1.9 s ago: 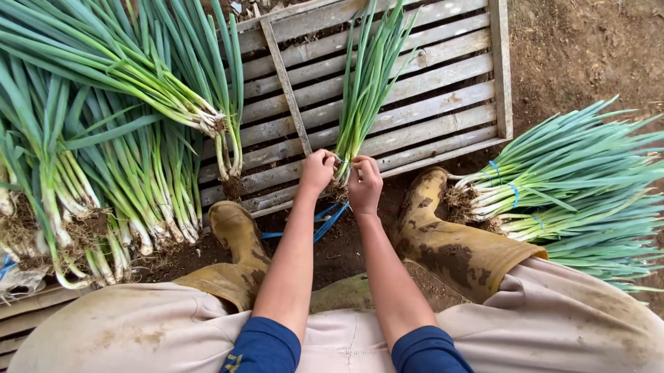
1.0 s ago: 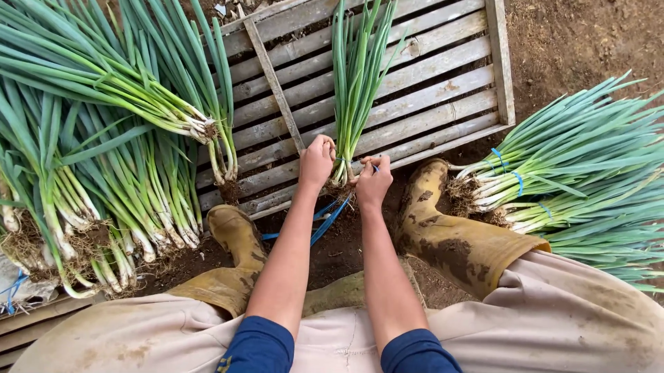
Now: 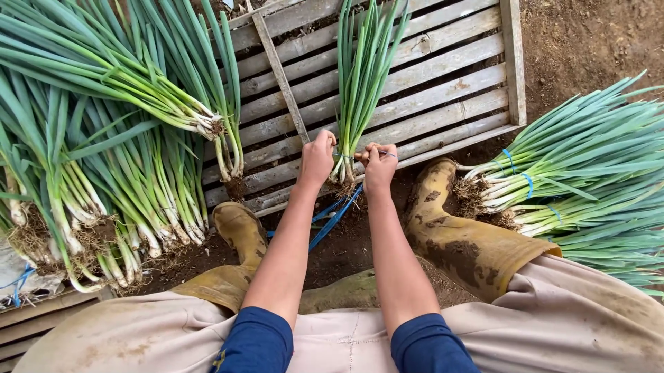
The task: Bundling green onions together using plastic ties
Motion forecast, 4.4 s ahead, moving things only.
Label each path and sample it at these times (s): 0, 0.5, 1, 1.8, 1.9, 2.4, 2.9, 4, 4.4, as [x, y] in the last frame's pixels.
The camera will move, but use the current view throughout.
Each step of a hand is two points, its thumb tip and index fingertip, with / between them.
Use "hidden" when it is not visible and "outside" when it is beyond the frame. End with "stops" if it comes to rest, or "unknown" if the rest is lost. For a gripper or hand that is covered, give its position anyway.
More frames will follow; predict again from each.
left hand: [327, 140]/[334, 146] [334, 141]/[336, 149] [334, 145]/[339, 148] [348, 152]/[339, 162] stops
right hand: [373, 145]/[378, 145] [374, 141]/[376, 140] [374, 139]/[376, 138] [360, 160]/[360, 160] [360, 158]/[361, 160] [361, 157]/[360, 160] [365, 159]/[363, 161] [362, 163]/[359, 159] [362, 153]/[361, 155]

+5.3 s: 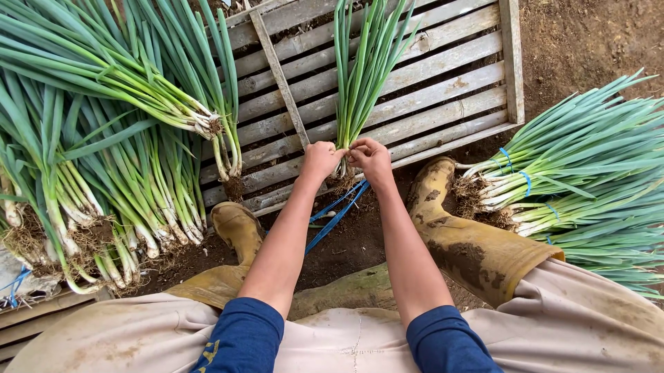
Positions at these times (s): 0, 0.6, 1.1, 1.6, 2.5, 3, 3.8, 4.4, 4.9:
left hand: [345, 152]/[332, 162] [350, 145]/[343, 157] [358, 141]/[351, 144] [346, 157]/[346, 154] [348, 153]/[347, 152] [349, 153]/[346, 154] [350, 148]/[349, 150] [334, 152]/[331, 156] [333, 150]/[329, 151]
right hand: [350, 151]/[349, 145] [344, 152]/[343, 149] [346, 152]/[342, 151] [355, 153]/[352, 151] [352, 154]/[353, 151] [352, 151]/[350, 153] [354, 150]/[350, 153] [356, 158]/[356, 161] [356, 161]/[355, 161]

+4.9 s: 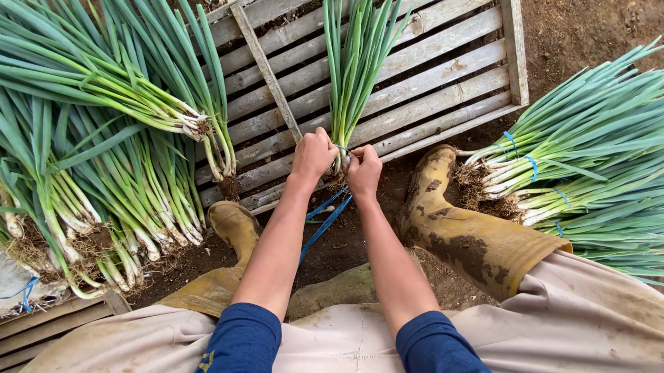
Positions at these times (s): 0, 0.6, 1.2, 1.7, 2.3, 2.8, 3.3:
bunch of green onions: [351, 89] [352, 84] [350, 87] [350, 86] [351, 86] [383, 94] [369, 97]
left hand: [330, 144]/[325, 145] [329, 142]/[329, 142] [338, 147]/[331, 151] [332, 146]/[331, 146] [329, 131]/[324, 131] [340, 134]/[340, 130] [397, 135]/[384, 128]
right hand: [354, 154]/[353, 154] [356, 150]/[355, 149] [355, 152]/[355, 152] [354, 150]/[354, 150] [360, 145]/[366, 139] [357, 144]/[362, 128] [360, 192]/[369, 162]

